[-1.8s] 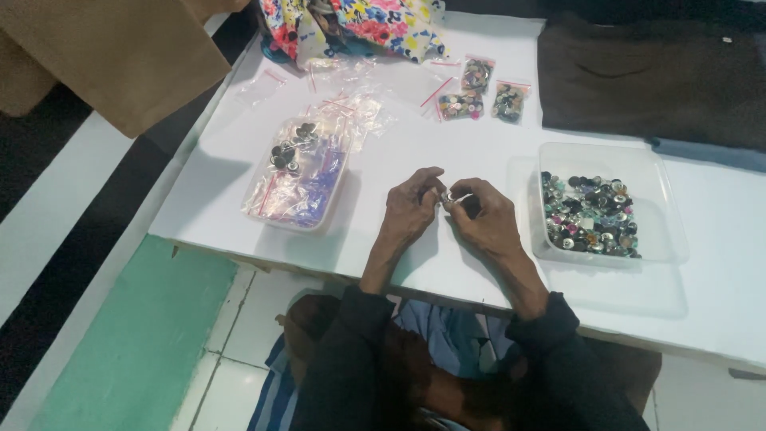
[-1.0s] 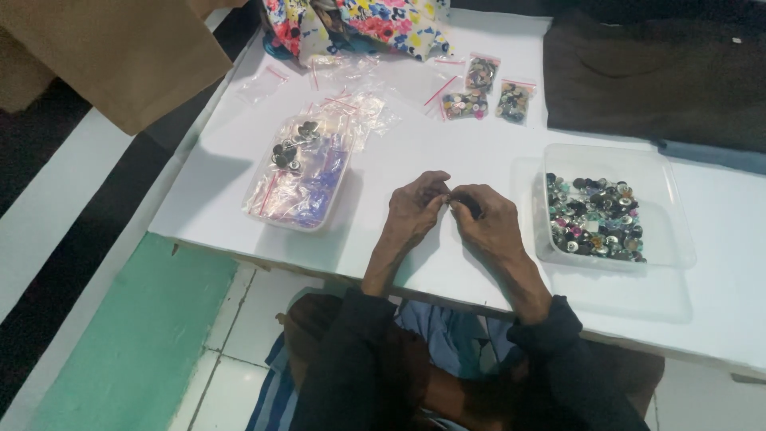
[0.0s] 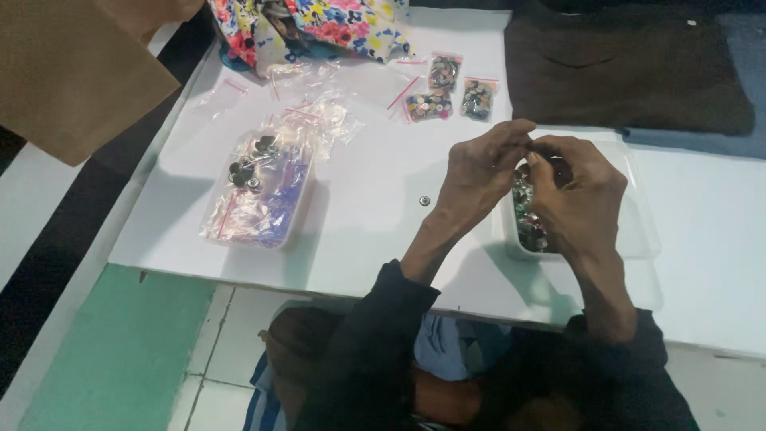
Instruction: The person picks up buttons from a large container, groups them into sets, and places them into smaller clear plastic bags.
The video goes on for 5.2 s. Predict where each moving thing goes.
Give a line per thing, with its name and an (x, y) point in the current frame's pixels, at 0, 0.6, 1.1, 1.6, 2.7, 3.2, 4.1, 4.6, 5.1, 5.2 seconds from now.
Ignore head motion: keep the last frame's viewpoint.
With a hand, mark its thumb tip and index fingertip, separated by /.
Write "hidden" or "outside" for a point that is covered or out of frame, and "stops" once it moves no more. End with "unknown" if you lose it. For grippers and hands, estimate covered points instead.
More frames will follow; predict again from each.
black button: hidden hidden hidden hidden hidden hidden hidden (492, 176) (416, 198) (417, 195)
black button: hidden hidden hidden hidden hidden hidden hidden (499, 177) (430, 200) (430, 201)
left hand: (522, 149)/(535, 126) (532, 193)/(548, 180) (528, 203)/(545, 184) (533, 177)/(551, 158) (547, 178)/(554, 169) (550, 171)/(559, 161) (558, 170)/(564, 163) (487, 185)/(489, 170) (421, 206)/(419, 195) (420, 206)/(416, 191)
right hand: (534, 156)/(534, 145) (582, 180)/(567, 174) (582, 207)/(579, 203) (556, 185)/(554, 176) (583, 183)/(569, 182) (580, 175)/(567, 170) (577, 172)/(566, 148) (499, 183)/(493, 169) (433, 206)/(430, 193) (433, 207)/(435, 185)

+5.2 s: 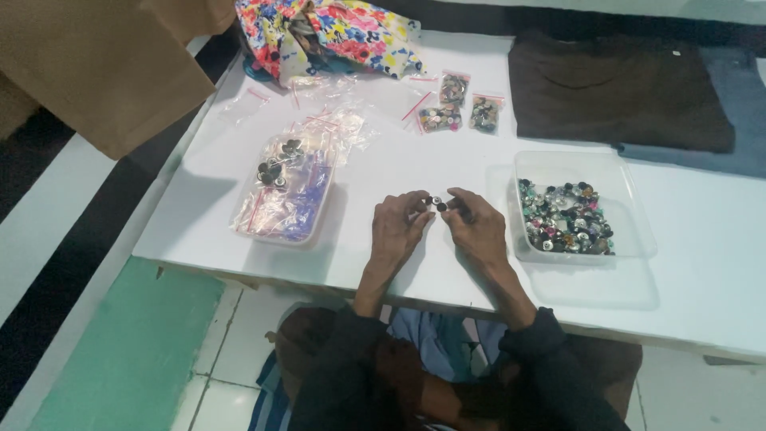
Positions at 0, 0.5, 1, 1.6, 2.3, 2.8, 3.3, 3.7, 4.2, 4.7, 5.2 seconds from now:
left hand: (432, 213)/(428, 198) (428, 211)/(427, 194) (427, 216)/(420, 192) (548, 215)/(560, 208) (550, 218)/(557, 215) (546, 230)/(559, 227) (549, 203)/(570, 194) (545, 202)/(570, 192) (545, 204)/(571, 193) (567, 219)/(569, 198) (563, 211)/(569, 206)
right hand: (445, 213)/(447, 193) (446, 212)/(447, 192) (447, 213)/(456, 190) (601, 208)/(583, 201) (596, 207)/(582, 201) (591, 231)/(581, 219) (588, 202)/(574, 194) (580, 227)/(567, 217) (573, 228)/(567, 220) (574, 206)/(568, 205) (573, 227)/(567, 219)

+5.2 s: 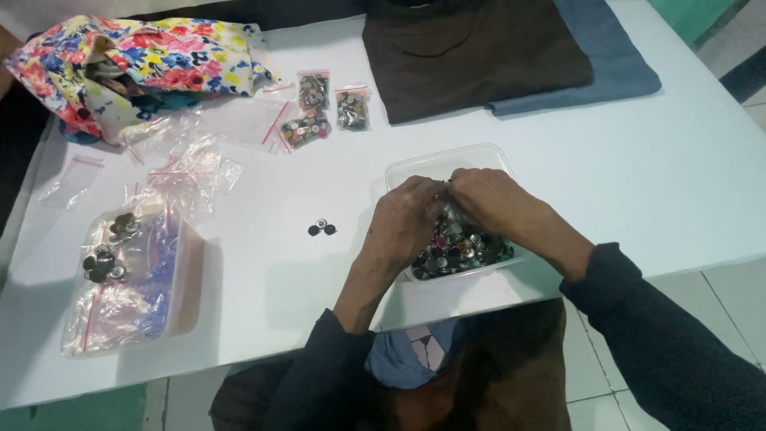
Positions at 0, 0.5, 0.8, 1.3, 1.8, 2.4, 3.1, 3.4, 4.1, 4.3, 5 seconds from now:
black button: hidden hidden hidden hidden hidden hidden hidden (365, 234) (308, 253) (308, 254) (315, 243)
black button: hidden hidden hidden hidden hidden hidden hidden (374, 227) (325, 246) stops
left hand: (442, 200)/(448, 192) (440, 198)/(444, 189) (439, 201)/(442, 190) (442, 201)/(452, 191) (442, 200)/(446, 192) (438, 204)/(446, 197) (445, 194)/(448, 193) (366, 234)/(364, 233) (317, 255)/(308, 239) (315, 256)/(306, 240) (319, 250)/(309, 234)
right hand: (464, 208)/(457, 200) (446, 185)/(439, 190) (456, 180)/(446, 172) (464, 179)/(451, 174) (481, 202)/(476, 196) (466, 188)/(454, 177) (457, 183)/(446, 178) (389, 228)/(374, 220) (331, 246)/(331, 229) (332, 250)/(335, 226) (334, 245)/(335, 220)

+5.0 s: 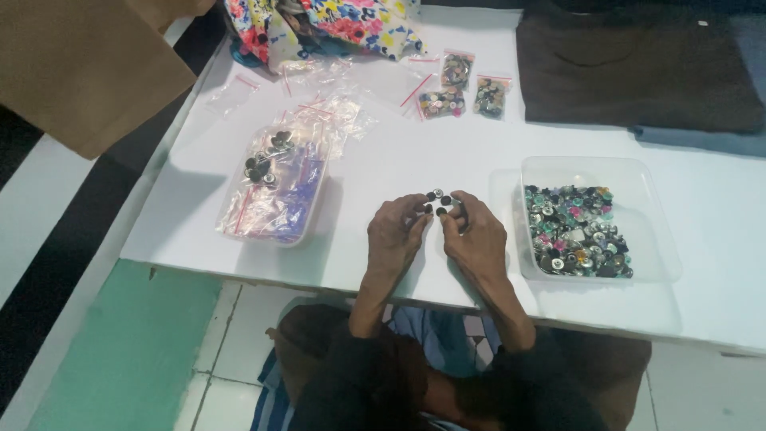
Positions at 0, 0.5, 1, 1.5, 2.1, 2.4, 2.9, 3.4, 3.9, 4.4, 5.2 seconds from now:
left hand: (430, 216)/(426, 198) (435, 220)/(427, 196) (567, 231)/(584, 226) (552, 224)/(587, 199) (555, 221)/(590, 197) (560, 215)/(592, 198) (568, 215)/(586, 200) (566, 218)/(582, 212) (569, 211)/(581, 200) (563, 202)/(576, 196) (564, 200)/(576, 197)
right hand: (444, 216)/(452, 193) (453, 219)/(465, 190) (617, 238)/(600, 232) (616, 213)/(596, 204) (611, 218)/(601, 215) (601, 215)/(596, 215) (606, 209)/(587, 201) (600, 199)/(587, 197) (588, 205)/(583, 205) (590, 183)/(577, 178) (582, 201)/(572, 194)

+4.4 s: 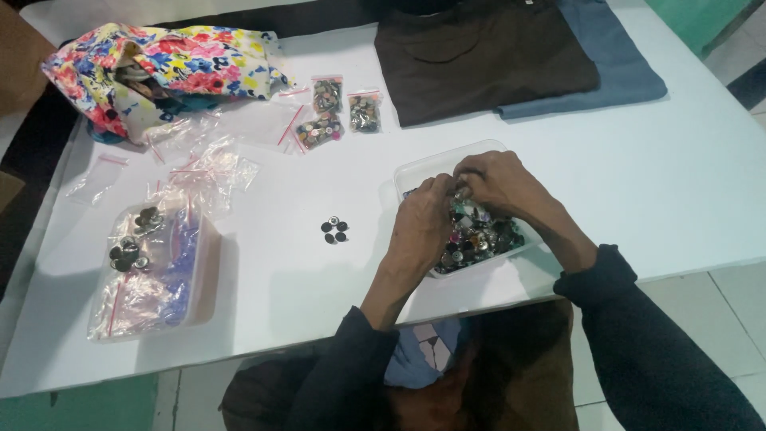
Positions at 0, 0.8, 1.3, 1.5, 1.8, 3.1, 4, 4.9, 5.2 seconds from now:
right hand: (465, 175)/(455, 173) (462, 194)/(455, 188) (459, 193)/(450, 186) (463, 192)/(457, 185) (464, 192)/(451, 180) (465, 185)/(454, 182) (470, 187)/(458, 185) (460, 191)/(459, 194) (460, 187)/(457, 186)

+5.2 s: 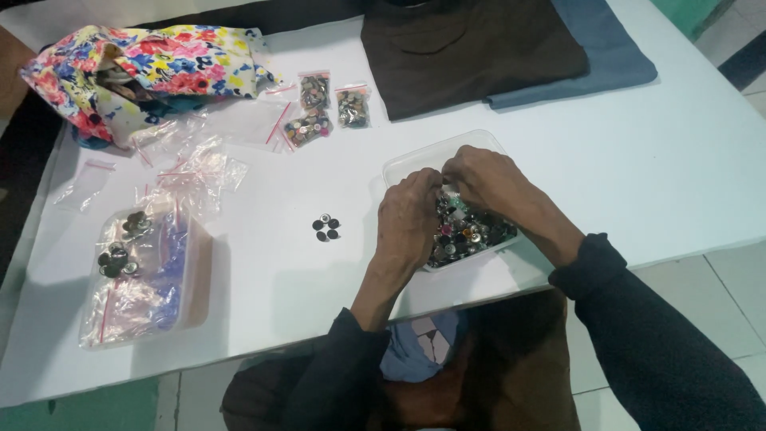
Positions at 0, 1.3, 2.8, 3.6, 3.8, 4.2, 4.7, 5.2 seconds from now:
left hand: (429, 193)/(439, 187) (320, 269)/(320, 262) (326, 261)/(315, 251) (419, 188)/(437, 169) (416, 189)/(436, 172) (421, 190)/(429, 163) (436, 192)/(435, 171) (428, 187)/(441, 182)
right hand: (450, 179)/(447, 178) (344, 258)/(331, 253) (338, 258)/(341, 238) (450, 178)/(450, 179) (455, 178)/(451, 176) (446, 172)/(434, 164) (448, 186)/(434, 158) (446, 179)/(438, 158)

